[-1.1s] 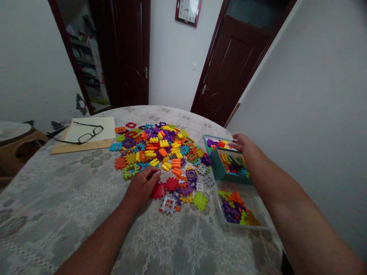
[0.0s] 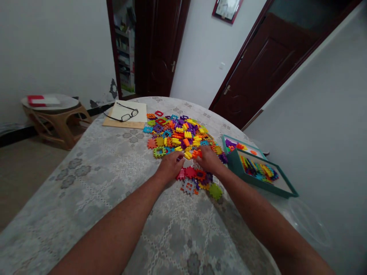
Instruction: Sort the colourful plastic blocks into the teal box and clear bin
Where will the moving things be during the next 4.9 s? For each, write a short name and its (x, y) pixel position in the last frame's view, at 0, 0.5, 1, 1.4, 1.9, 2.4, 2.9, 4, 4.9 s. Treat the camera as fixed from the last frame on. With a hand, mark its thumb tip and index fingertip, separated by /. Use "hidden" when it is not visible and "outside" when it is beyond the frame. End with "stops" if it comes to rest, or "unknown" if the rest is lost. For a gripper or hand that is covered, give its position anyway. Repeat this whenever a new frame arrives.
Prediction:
handful of orange and yellow blocks: (197, 154) (195, 155) (188, 154) (187, 156) (185, 158) (183, 159) (208, 145) (241, 146) hidden
handful of ridged orange and yellow blocks: hidden hidden hidden hidden hidden hidden hidden (191, 151) (192, 160)
left hand: (184, 160)/(186, 158) (178, 157)/(181, 149) (180, 161)/(183, 153) (182, 163)/(186, 159) (180, 160)/(185, 156) (176, 159)/(181, 154) (180, 159)/(181, 157) (180, 161)/(182, 162) (177, 162)/(179, 156)
right hand: (197, 157)/(196, 149) (194, 160)/(194, 151) (185, 156)/(187, 149) (185, 159)/(184, 151) (185, 161)/(182, 156) (183, 163)/(179, 156) (204, 149)/(204, 144) (234, 135)/(236, 133) (193, 163)/(191, 162)

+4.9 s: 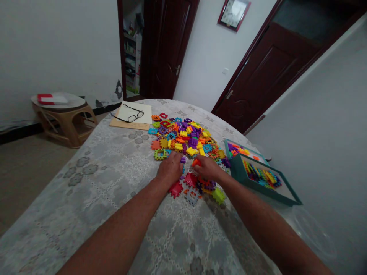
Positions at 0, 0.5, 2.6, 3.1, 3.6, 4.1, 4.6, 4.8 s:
handful of ridged orange and yellow blocks: (196, 163) (192, 151) (256, 147) hidden hidden hidden hidden hidden
left hand: (181, 164)/(183, 158) (181, 167)/(184, 163) (188, 162)/(186, 163) stops
right hand: (196, 166)/(195, 165) (195, 154)/(190, 146) unknown

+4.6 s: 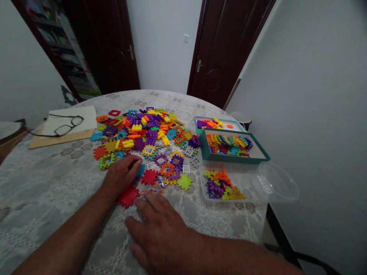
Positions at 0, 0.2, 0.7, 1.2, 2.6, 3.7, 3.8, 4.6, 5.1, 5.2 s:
red square block: (150, 177) (150, 177) (155, 173) (152, 169) hidden hidden hidden hidden hidden hidden
red square block: (128, 197) (128, 197) (147, 187) (145, 185) hidden hidden hidden hidden hidden hidden
left hand: (141, 162)/(141, 162) (140, 163)/(142, 162) (140, 163)/(143, 165) (141, 165)/(144, 166) (190, 155)/(191, 150) (145, 226)/(153, 199) (153, 247)/(161, 203) (156, 209)/(164, 197) (165, 209)/(168, 202) (165, 204)/(167, 196)
right hand: (129, 253)/(126, 222) (126, 230)/(126, 208) (145, 198)/(148, 189) (146, 187)/(145, 182) (153, 194)/(154, 198) (169, 167)/(174, 160) (163, 170)/(165, 162) (175, 168)/(171, 163) (180, 165)/(176, 164) (180, 166)/(176, 164)

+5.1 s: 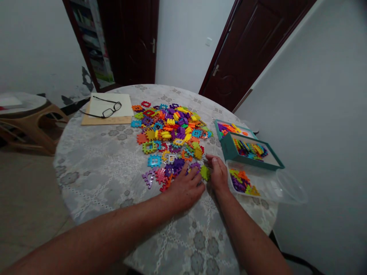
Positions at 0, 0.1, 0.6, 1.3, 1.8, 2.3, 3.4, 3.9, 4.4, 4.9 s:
lime green square block: (205, 173) (205, 173) (205, 173) (205, 173) (200, 163) (204, 160) (176, 144) stops
light blue window block: (155, 160) (155, 160) (153, 159) (142, 157) stops
red toothed square block: (161, 176) (161, 176) (159, 171) (152, 164) stops
left hand: (201, 191)/(201, 187) (200, 187)/(200, 182) (197, 182)/(197, 173) (192, 168)/(191, 163) (192, 170)/(192, 160) (188, 160)/(190, 155) (173, 144)/(171, 141) stops
right hand: (214, 158)/(207, 157) (213, 158)/(206, 157) (211, 160)/(205, 155) (212, 160)/(207, 155) (203, 167)/(201, 156) (212, 162)/(207, 155) (183, 178)/(181, 178) (201, 169)/(196, 169) (193, 178)/(191, 177) (194, 178)/(192, 176)

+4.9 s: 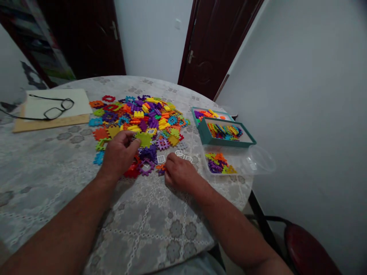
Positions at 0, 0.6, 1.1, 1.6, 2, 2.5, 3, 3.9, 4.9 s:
lime green square block: (144, 140) (147, 141) (165, 164) (164, 169) (159, 175) (160, 179) (159, 182) (159, 181) (161, 173)
orange frame block: hidden hidden hidden hidden hidden (133, 170) (139, 168) (157, 176) (160, 167)
bunch of orange and purple triangles: (162, 169) (215, 147) (217, 156) (217, 156) (217, 156) hidden hidden hidden hidden
left hand: (141, 140)/(138, 137) (142, 142)/(142, 136) (161, 163)/(167, 158) (149, 173)/(146, 166) (149, 173)/(150, 172) (130, 179)/(134, 174) (137, 175)/(137, 167) (140, 186)/(138, 179) (153, 172)/(156, 174)
right hand: (169, 171)/(168, 168) (215, 150)/(217, 153) (171, 161)/(168, 152) (168, 167)/(164, 164) (165, 174)/(161, 172) (164, 178)/(158, 173) (166, 179)/(157, 177) (166, 180)/(156, 172) (167, 175)/(158, 164)

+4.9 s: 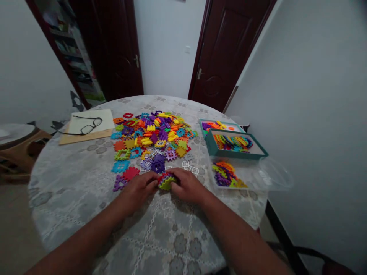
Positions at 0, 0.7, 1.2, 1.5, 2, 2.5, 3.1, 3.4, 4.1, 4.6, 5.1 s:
lime green square block: (167, 183) (227, 138) (236, 145) hidden hidden hidden hidden hidden hidden hidden hidden
red toothed square block: (131, 173) (131, 173) (131, 173) (131, 173) (138, 183) (160, 182) (167, 177) (168, 177) (169, 180) stops
purple triangle block: (120, 183) (120, 183) (120, 183) (120, 183) (120, 183) (120, 183) (120, 183) (120, 183) (120, 183) (120, 183) (145, 171)
purple square block: (159, 162) (159, 162) (159, 162) (159, 162) (159, 162) (159, 162) (159, 162) (159, 162) (161, 165) (165, 177) (168, 177)
left hand: (159, 181)/(162, 184) (147, 177)/(151, 175) (105, 178)/(111, 173) (111, 191)/(112, 178) (136, 193)/(138, 182) (147, 189)/(155, 176) (154, 180)/(158, 175) (157, 182)/(163, 178) (156, 167)/(161, 156) (158, 184)/(164, 181) (149, 176)/(149, 170)
right hand: (173, 185)/(164, 174) (233, 141)/(228, 134) (236, 146)/(237, 146) (225, 142)/(225, 142) (161, 189)/(157, 188) (162, 186)/(157, 179) (171, 181)/(165, 173) (173, 180)/(167, 168) (172, 182)/(168, 181) (174, 182)/(169, 178) (172, 186)/(164, 178)

